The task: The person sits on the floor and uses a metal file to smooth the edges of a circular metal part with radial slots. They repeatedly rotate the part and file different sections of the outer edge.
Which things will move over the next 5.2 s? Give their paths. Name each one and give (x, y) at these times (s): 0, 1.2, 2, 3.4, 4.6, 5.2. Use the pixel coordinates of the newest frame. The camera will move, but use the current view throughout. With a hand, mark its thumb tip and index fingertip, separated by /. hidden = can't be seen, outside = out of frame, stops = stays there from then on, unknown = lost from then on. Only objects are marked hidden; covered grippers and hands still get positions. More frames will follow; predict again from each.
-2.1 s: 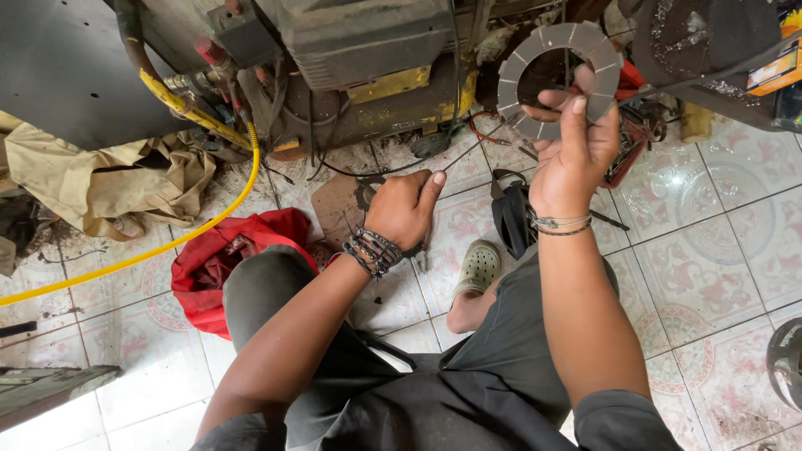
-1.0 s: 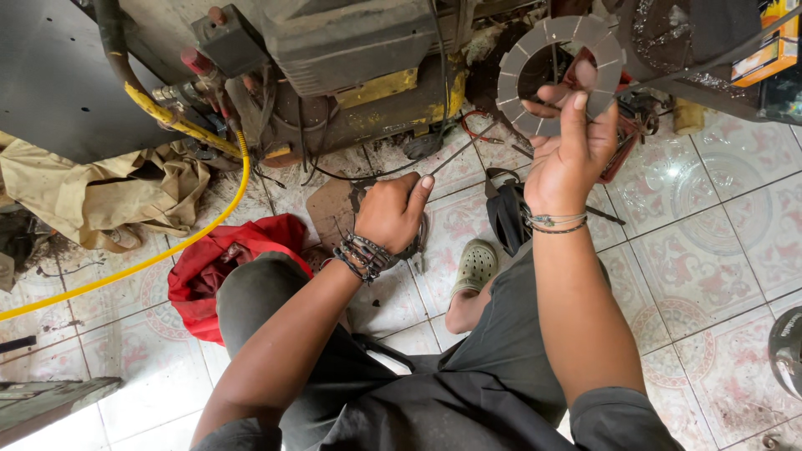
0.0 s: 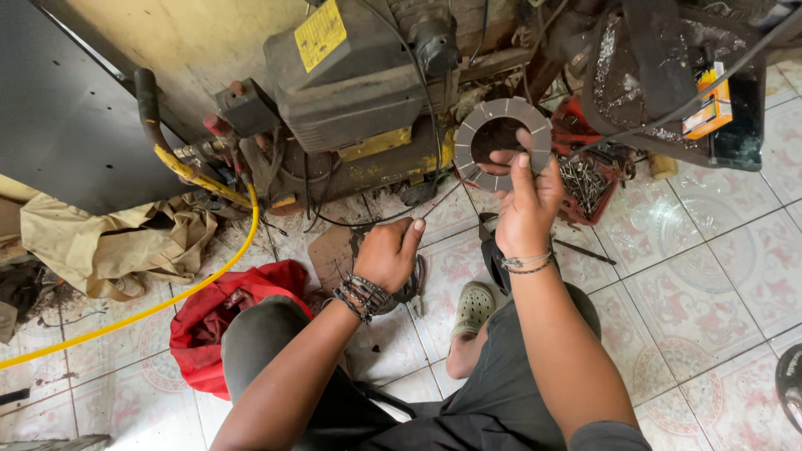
slotted metal clutch ring: (503, 144) (508, 138) (490, 147) (498, 143) (523, 136) (512, 138)
right hand: (526, 157)/(527, 133) (532, 149)/(533, 125) (512, 159)/(512, 133) (522, 155)/(522, 132) (546, 151)/(548, 127) (536, 154)/(536, 130)

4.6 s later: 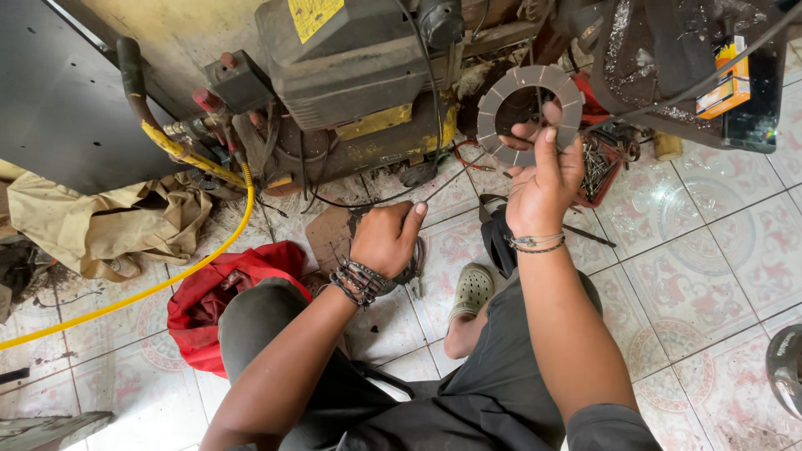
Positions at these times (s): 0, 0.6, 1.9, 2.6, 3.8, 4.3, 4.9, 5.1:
slotted metal clutch ring: (530, 115) (519, 118) (522, 119) (516, 120) (471, 140) (433, 162) (330, 117) (248, 97)
thin metal file blade with orange tip: (446, 183) (441, 185) (445, 183) (445, 183) (382, 150) (371, 141) (337, 198) (388, 163)
left hand: (420, 206)/(411, 231) (414, 200)/(410, 231) (416, 204)/(410, 232) (417, 203)/(412, 231) (395, 181)/(403, 198) (397, 183)/(401, 190) (313, 147)/(312, 150) (249, 143)/(254, 145)
right hand: (554, 131)/(556, 106) (543, 134)/(544, 109) (548, 135)/(548, 109) (540, 136)/(540, 110) (497, 146)/(490, 124) (452, 160)/(443, 142) (393, 239)/(385, 243) (444, 201)/(445, 203)

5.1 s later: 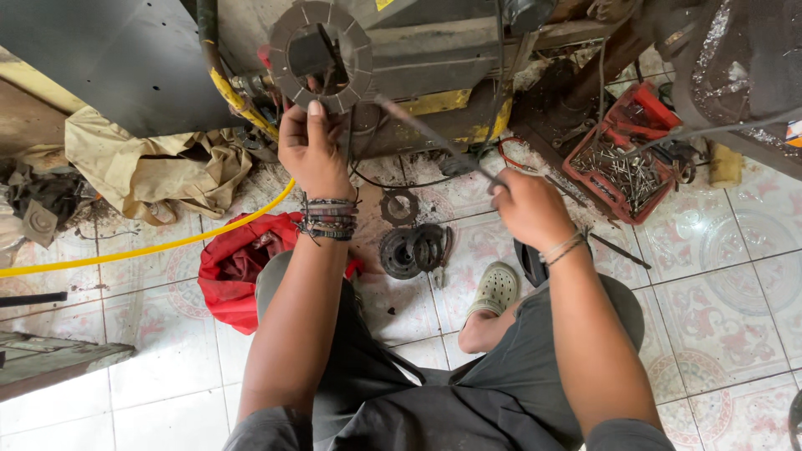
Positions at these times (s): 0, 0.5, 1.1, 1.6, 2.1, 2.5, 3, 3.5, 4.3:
slotted metal clutch ring: (321, 58) (384, 75) (363, 74) (326, 70) (405, 86) (392, 83) (363, 78) (384, 86) (367, 87)
thin metal file blade with orange tip: (445, 145) (440, 110) (421, 125) (433, 135) (465, 93) (425, 116) (418, 130) (418, 119) (417, 131)
left hand: (314, 104)/(318, 107) (374, 119)/(376, 121) (358, 117)/(356, 123) (327, 112)/(327, 120) (393, 126)/(392, 132) (381, 124)/(379, 132) (355, 116)/(355, 123) (374, 122)/(375, 127) (366, 122)/(366, 128)
right hand: (496, 192)/(495, 194) (488, 175)/(470, 172) (477, 181)/(469, 179) (488, 183)/(484, 177) (495, 171)/(491, 132) (478, 185)/(450, 149) (479, 198)/(447, 160) (477, 190)/(444, 152) (473, 196)/(442, 159)

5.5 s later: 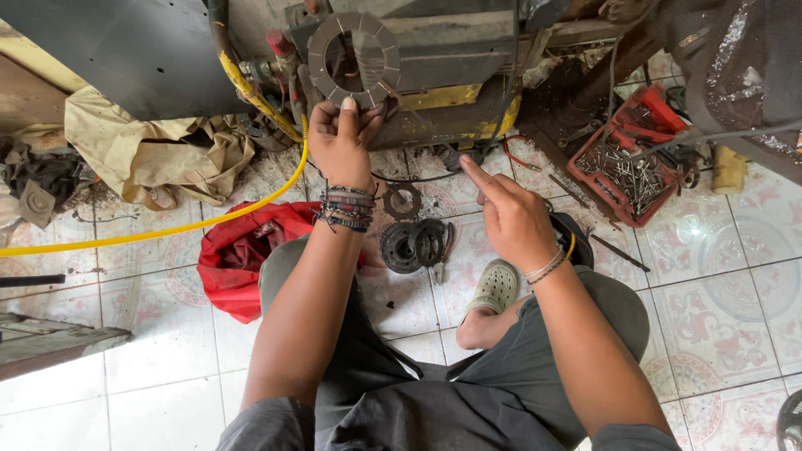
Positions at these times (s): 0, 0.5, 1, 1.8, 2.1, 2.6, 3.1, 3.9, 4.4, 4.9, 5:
slotted metal clutch ring: (353, 60) (375, 66) (345, 56) (337, 53) (344, 62) (340, 63) (327, 59) (342, 63) (334, 63) stops
thin metal file blade with orange tip: (441, 134) (433, 125) (450, 137) (421, 142) (418, 146) (418, 149) (422, 151) (425, 148) (421, 149) stops
left hand: (348, 100)/(349, 107) (366, 107)/(364, 114) (342, 98)/(340, 108) (354, 97)/(348, 109) (352, 101)/(348, 115) (351, 103)/(347, 115) (342, 96)/(339, 109) (353, 105)/(350, 116) (349, 102)/(344, 125) (344, 100)/(343, 121) (343, 99)/(341, 121)
right hand: (493, 197)/(461, 162) (486, 192)/(458, 152) (497, 198)/(467, 163) (472, 208)/(444, 170) (467, 209)/(437, 172) (468, 211)/(440, 175) (474, 210)/(445, 176) (476, 210)/(446, 175) (475, 213)/(446, 175) (474, 211)/(444, 177) (472, 211)/(441, 179)

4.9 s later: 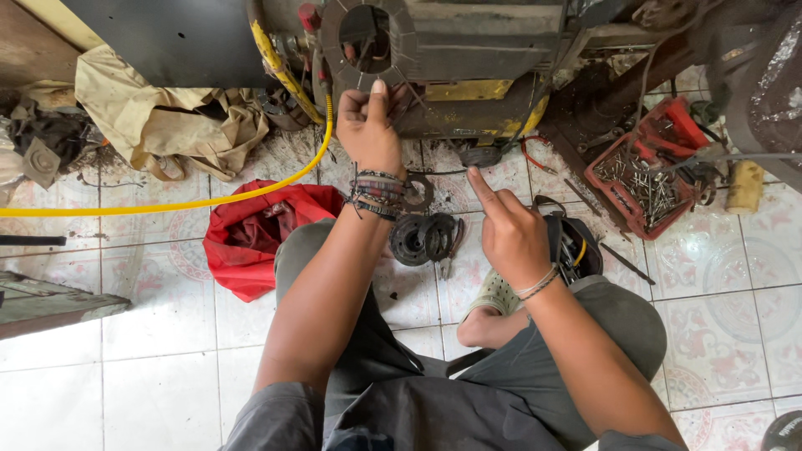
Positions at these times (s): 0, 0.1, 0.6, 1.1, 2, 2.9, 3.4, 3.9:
slotted metal clutch ring: (368, 40) (370, 40) (372, 40) (374, 40) (392, 42) (520, 113) (522, 117) (524, 127)
thin metal file blade with orange tip: (451, 144) (447, 145) (448, 149) (454, 145) (478, 109) (591, 121) (626, 124) (614, 127)
left hand: (378, 83)/(373, 105) (376, 82)/(372, 104) (378, 81)/(377, 93) (379, 80)/(378, 94) (394, 88)/(391, 100) (486, 145)/(486, 151) stops
right hand: (499, 209)/(474, 172) (497, 209)/(470, 174) (491, 209)/(464, 176) (495, 208)/(469, 173) (508, 193)/(499, 151) (556, 148)/(537, 176) (572, 149)/(563, 158) (556, 155)/(548, 164)

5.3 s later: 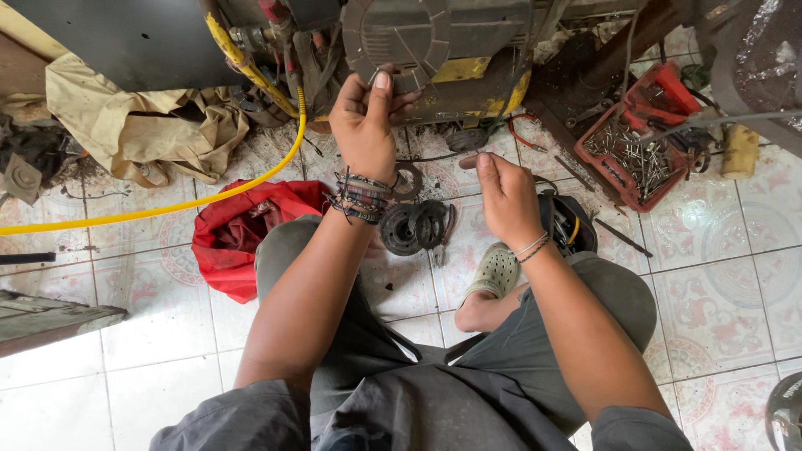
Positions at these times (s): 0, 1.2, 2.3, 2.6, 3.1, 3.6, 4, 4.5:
slotted metal clutch ring: (396, 35) (373, 31) (346, 17) (427, 48) (497, 96) (497, 106) stops
thin metal file blade with orange tip: (445, 125) (434, 127) (511, 90) (553, 100) (564, 100) (595, 103) stops
left hand: (384, 78)/(386, 91) (363, 73)/(362, 98) (340, 63)/(347, 66) (405, 88)/(413, 82) (464, 128)/(470, 125) stops
right hand: (483, 158)/(459, 166) (474, 162)/(459, 172) (516, 141)/(492, 150) (511, 148)/(502, 148) (489, 140)/(504, 137) (548, 136)/(532, 153) (548, 140)/(533, 151) (547, 137)/(531, 142)

